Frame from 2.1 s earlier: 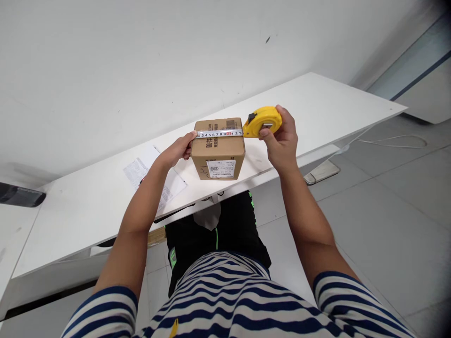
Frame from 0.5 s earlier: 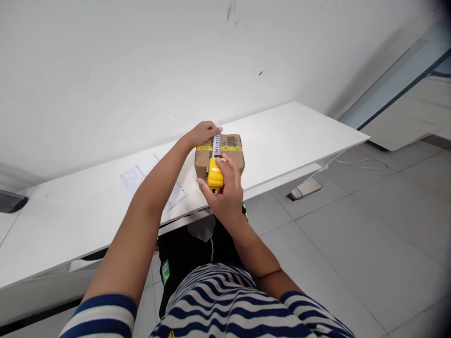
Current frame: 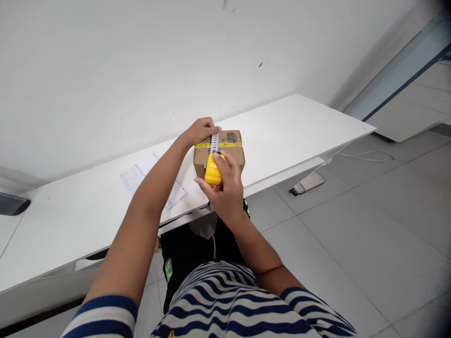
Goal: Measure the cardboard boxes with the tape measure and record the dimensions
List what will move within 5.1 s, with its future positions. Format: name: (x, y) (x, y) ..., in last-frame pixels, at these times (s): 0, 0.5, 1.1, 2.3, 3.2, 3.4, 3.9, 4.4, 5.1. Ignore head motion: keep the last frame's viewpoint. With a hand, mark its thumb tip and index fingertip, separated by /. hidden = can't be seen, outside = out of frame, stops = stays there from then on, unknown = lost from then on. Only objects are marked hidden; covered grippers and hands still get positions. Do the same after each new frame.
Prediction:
yellow tape measure: (214, 168) (214, 167) (214, 168) (224, 186) (246, 177) (244, 175) (217, 191) (254, 146) (244, 147)
cardboard box with yellow tape: (219, 156) (219, 156) (219, 156) (219, 156) (199, 158) (205, 168) (197, 168) stops
left hand: (220, 129)/(211, 131) (221, 129)/(212, 136) (220, 127)/(211, 136) (224, 165)/(214, 167) (191, 184)/(175, 158) (196, 192)/(183, 168) (196, 193)/(198, 199) (163, 154)/(159, 163) (187, 157)/(177, 167)
right hand: (198, 179)/(209, 153) (199, 176)/(208, 154) (200, 178)/(208, 155) (216, 193)/(234, 185) (233, 180)/(256, 172) (232, 176)/(255, 169) (210, 207)/(224, 176) (246, 162)/(268, 132) (239, 160)/(252, 135)

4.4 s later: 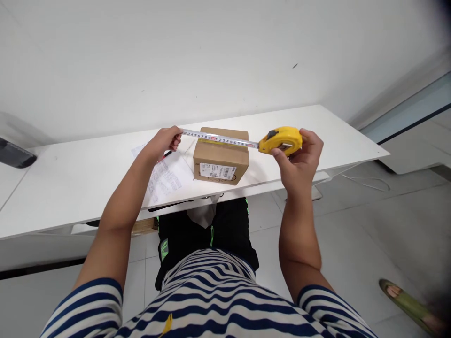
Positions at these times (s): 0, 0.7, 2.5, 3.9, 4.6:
yellow tape measure: (282, 141) (268, 141) (156, 156) (169, 145) (172, 145)
red and black pen: (166, 156) (166, 156) (166, 156) (197, 155) (198, 152)
sheet of paper with handwriting: (165, 174) (165, 174) (179, 194) (192, 196) (192, 196)
left hand: (184, 133)/(178, 141) (206, 141)/(194, 149) (151, 145)/(162, 151) (166, 135)/(171, 140) (174, 137)/(174, 140)
right hand: (268, 155)/(298, 129) (258, 153)/(277, 132) (184, 165)/(178, 159) (188, 156)/(194, 155) (187, 149)/(192, 158)

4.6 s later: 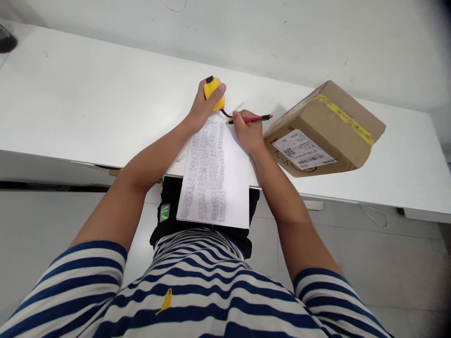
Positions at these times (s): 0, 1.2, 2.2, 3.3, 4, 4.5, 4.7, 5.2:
yellow tape measure: (214, 93) (215, 94) (216, 94) (205, 83) (345, 224) outside (426, 148) (409, 142)
red and black pen: (251, 119) (253, 120) (254, 120) (219, 140) stops
left hand: (225, 80)/(218, 85) (225, 84)/(219, 86) (226, 86)/(221, 86) (226, 91)/(201, 60) (402, 192)/(342, 194) (343, 38)/(306, 57) (329, 69)/(294, 81) (334, 84)/(302, 100)
right hand: (233, 108)/(231, 123) (235, 109)/(233, 125) (238, 108)/(235, 124) (233, 152)/(235, 132) (309, 205)/(353, 211) outside (419, 155)/(448, 133) (403, 149)/(413, 131)

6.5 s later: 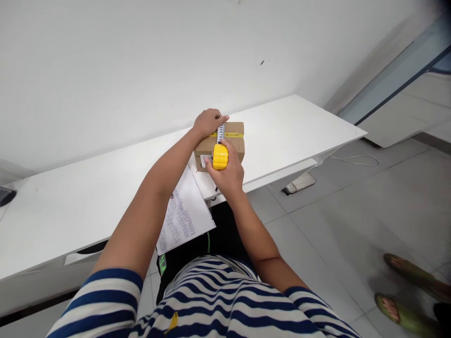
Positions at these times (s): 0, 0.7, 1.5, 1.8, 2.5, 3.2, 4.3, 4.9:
yellow tape measure: (221, 157) (243, 181) (266, 145) (229, 136) (241, 128) (249, 122) (157, 167) (156, 163)
cardboard box with yellow tape: (221, 146) (219, 146) (212, 152) stops
red and black pen: (168, 187) (168, 187) (168, 187) (168, 187) (168, 187) (168, 187) (168, 187) (177, 185)
left hand: (228, 117)/(220, 125) (225, 162)/(220, 134) (205, 162)/(188, 148) (210, 134)/(209, 153) (203, 129)/(191, 146) (202, 135)/(191, 150) (145, 149)/(158, 154) (159, 161)/(152, 158)
right hand: (207, 162)/(218, 141) (225, 183)/(242, 169) (245, 154)/(268, 143) (223, 154)/(230, 129) (241, 141)/(245, 120) (248, 130)/(250, 109) (163, 171)/(152, 163) (171, 175)/(167, 175)

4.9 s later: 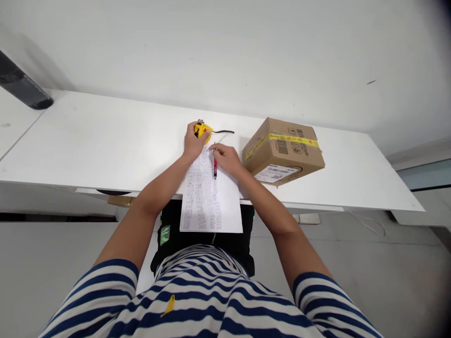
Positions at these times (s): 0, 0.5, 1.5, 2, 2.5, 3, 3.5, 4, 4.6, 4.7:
yellow tape measure: (203, 131) (203, 133) (206, 131) (206, 131) (206, 131) (206, 132) (205, 132) (199, 130) (284, 174) (294, 180)
red and black pen: (215, 164) (233, 146) (235, 144) (235, 143) (236, 144) (236, 144) (235, 143) (214, 156) (225, 156) (225, 156)
left hand: (208, 131)/(200, 124) (209, 130)/(200, 125) (211, 131)/(203, 125) (210, 132)/(200, 119) (210, 132)/(203, 118) (210, 133)/(203, 118) (210, 132)/(203, 118) (204, 129)/(196, 116) (307, 156)/(289, 155) (321, 154)/(306, 162)
right hand: (214, 152)/(208, 149) (221, 135)/(218, 145) (218, 137)/(223, 148) (219, 137)/(225, 148) (219, 137)/(225, 148) (220, 137)/(228, 148) (219, 138)/(225, 149) (224, 156)/(216, 141) (268, 173)/(273, 164) (277, 180)/(287, 171)

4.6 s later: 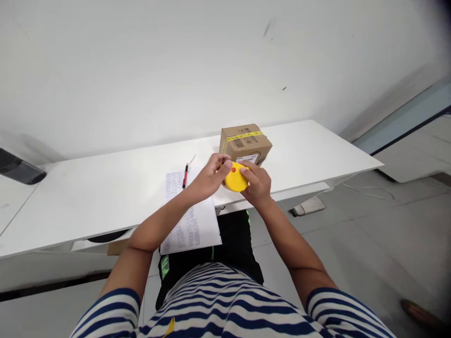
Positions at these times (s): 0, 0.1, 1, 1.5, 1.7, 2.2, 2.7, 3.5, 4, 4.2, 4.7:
yellow tape measure: (237, 177) (246, 179) (297, 165) (314, 148) (300, 153) (297, 150) (279, 199) (276, 186) (301, 197) (311, 201) (268, 206)
cardboard box with yellow tape: (245, 146) (245, 146) (245, 146) (245, 146) (245, 146) (245, 146) (245, 146) (245, 146) (237, 161) (239, 171) (246, 167)
left hand: (233, 160)/(231, 161) (241, 155)/(246, 163) (269, 165)/(262, 173) (215, 145)/(206, 155) (225, 157)/(217, 165) (233, 157)/(221, 166) (251, 140)/(247, 135) (270, 143)/(259, 144) (244, 178)/(234, 147) (224, 182)/(215, 157) (246, 200)/(236, 201)
right hand: (230, 180)/(232, 171) (239, 183)/(245, 173) (306, 177)/(289, 161) (320, 151)/(312, 144) (303, 155)/(298, 147) (302, 154)/(300, 144) (256, 205)/(278, 193) (258, 188)/(279, 173) unknown

